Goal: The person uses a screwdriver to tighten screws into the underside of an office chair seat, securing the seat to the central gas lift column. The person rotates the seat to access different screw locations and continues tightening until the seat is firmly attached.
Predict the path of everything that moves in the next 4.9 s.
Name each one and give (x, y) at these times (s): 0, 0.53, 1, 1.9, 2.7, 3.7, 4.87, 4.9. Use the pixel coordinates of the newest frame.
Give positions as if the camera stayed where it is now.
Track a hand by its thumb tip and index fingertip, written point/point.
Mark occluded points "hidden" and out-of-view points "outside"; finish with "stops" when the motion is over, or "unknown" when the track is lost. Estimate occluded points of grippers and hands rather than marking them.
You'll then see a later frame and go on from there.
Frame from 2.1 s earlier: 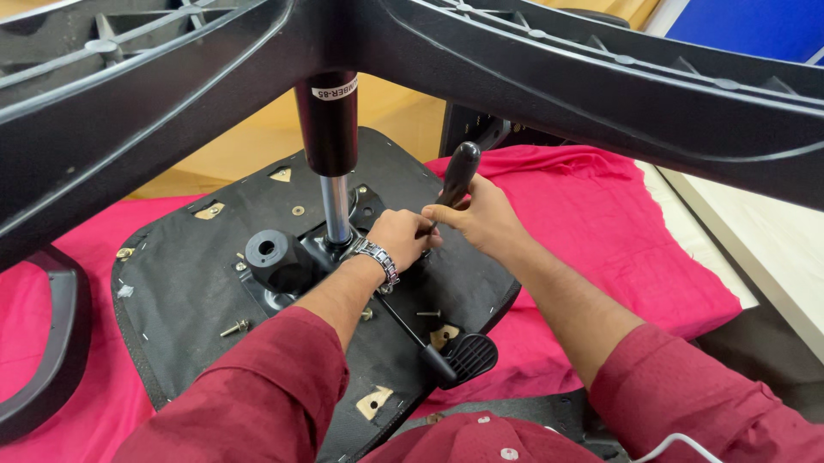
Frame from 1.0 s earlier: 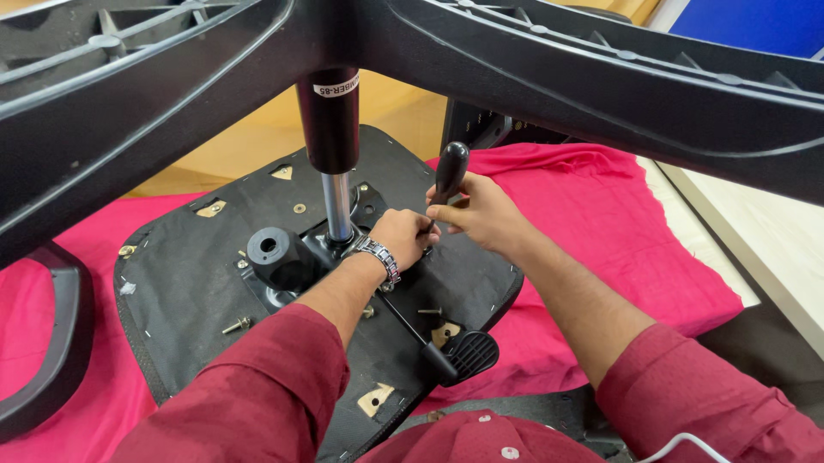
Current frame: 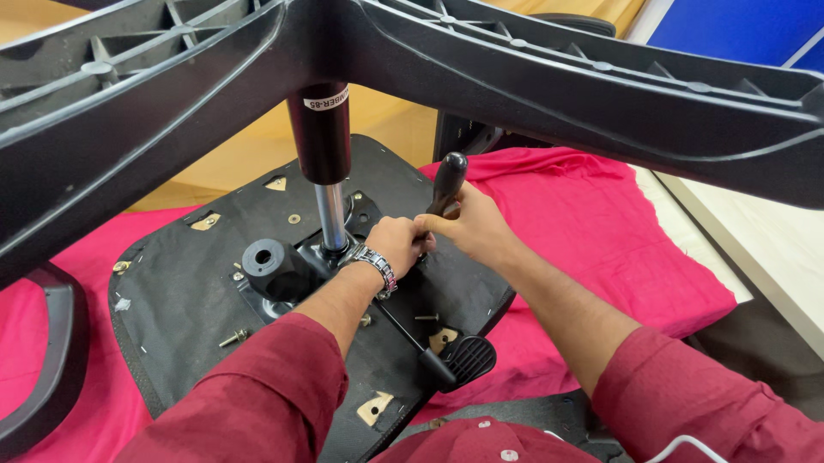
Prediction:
black-handled screwdriver: (442, 201) (436, 193) (432, 191) (448, 198) (439, 274) (435, 287) (426, 272) (424, 271)
left hand: (432, 244)/(428, 242) (427, 241)/(427, 237) (426, 237)/(426, 239) (426, 237)/(432, 243) (331, 318)/(340, 305) (302, 362)/(286, 345) (311, 356)/(277, 338) (311, 356)/(277, 338)
right hand: (421, 224)/(433, 205) (422, 217)/(426, 201) (421, 216)/(423, 198) (417, 215)/(445, 210) (433, 287)/(430, 282) (430, 306)/(435, 299) (416, 293)/(419, 291) (415, 292)/(417, 288)

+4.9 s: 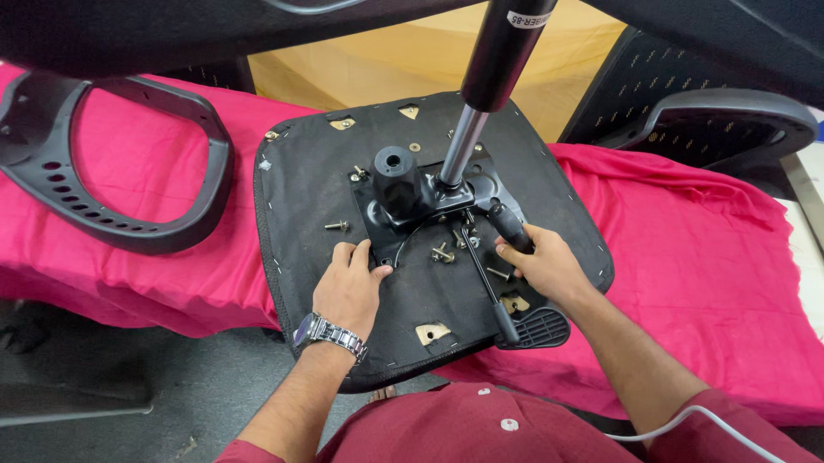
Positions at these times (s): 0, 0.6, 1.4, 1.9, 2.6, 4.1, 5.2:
black-handled screwdriver: (514, 234) (488, 230) (432, 211) (386, 230) (387, 232) (429, 209) (415, 216)
left hand: (389, 266)/(366, 240) (389, 265)/(368, 240) (383, 263)/(377, 245) (384, 263)/(381, 250) stops
right hand: (498, 250)/(500, 248) (474, 248)/(481, 237) (429, 245)/(429, 243) (389, 254)/(395, 246) (385, 256)/(389, 249) (409, 221)/(408, 203) (396, 241)/(390, 215)

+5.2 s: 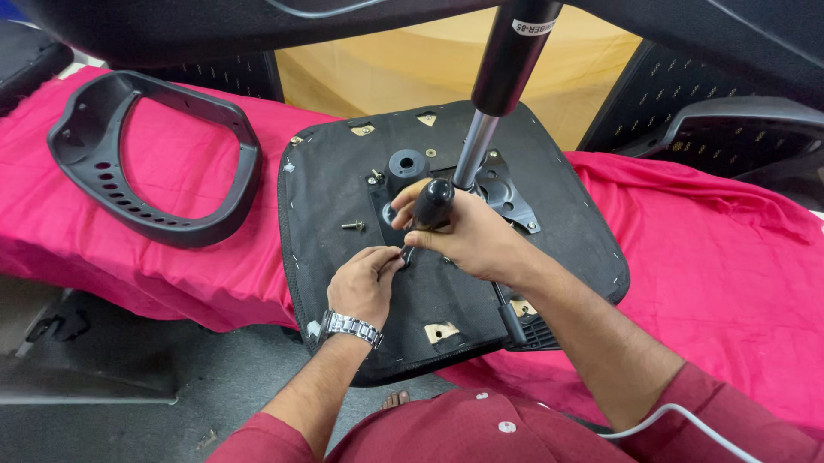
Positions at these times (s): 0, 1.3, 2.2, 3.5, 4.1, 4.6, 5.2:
black-handled screwdriver: (426, 216) (408, 208) (405, 210) (401, 218) (398, 215) (408, 204) (401, 202)
right hand: (408, 240)/(403, 215) (404, 234)/(397, 216) (398, 238)/(387, 212) (388, 252)/(386, 219) (387, 242)/(393, 219) (394, 234)/(403, 208) (390, 232)/(389, 218)

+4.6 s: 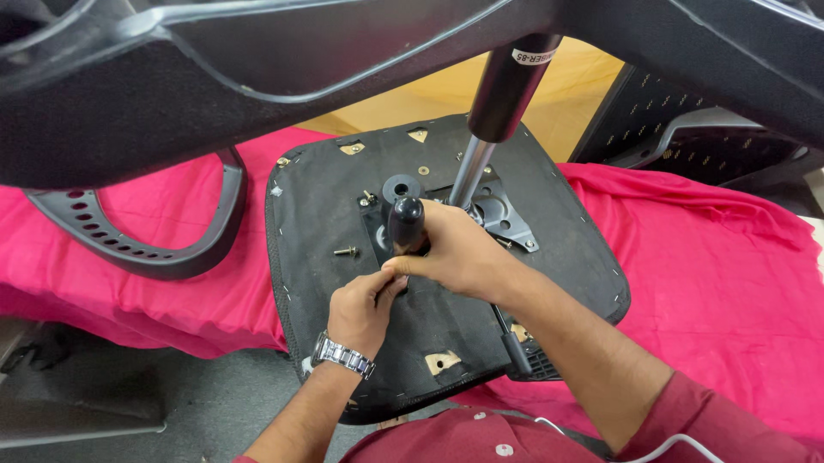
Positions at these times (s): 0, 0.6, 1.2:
right hand: (390, 268)/(399, 240) (386, 267)/(384, 252) (383, 271)/(376, 253)

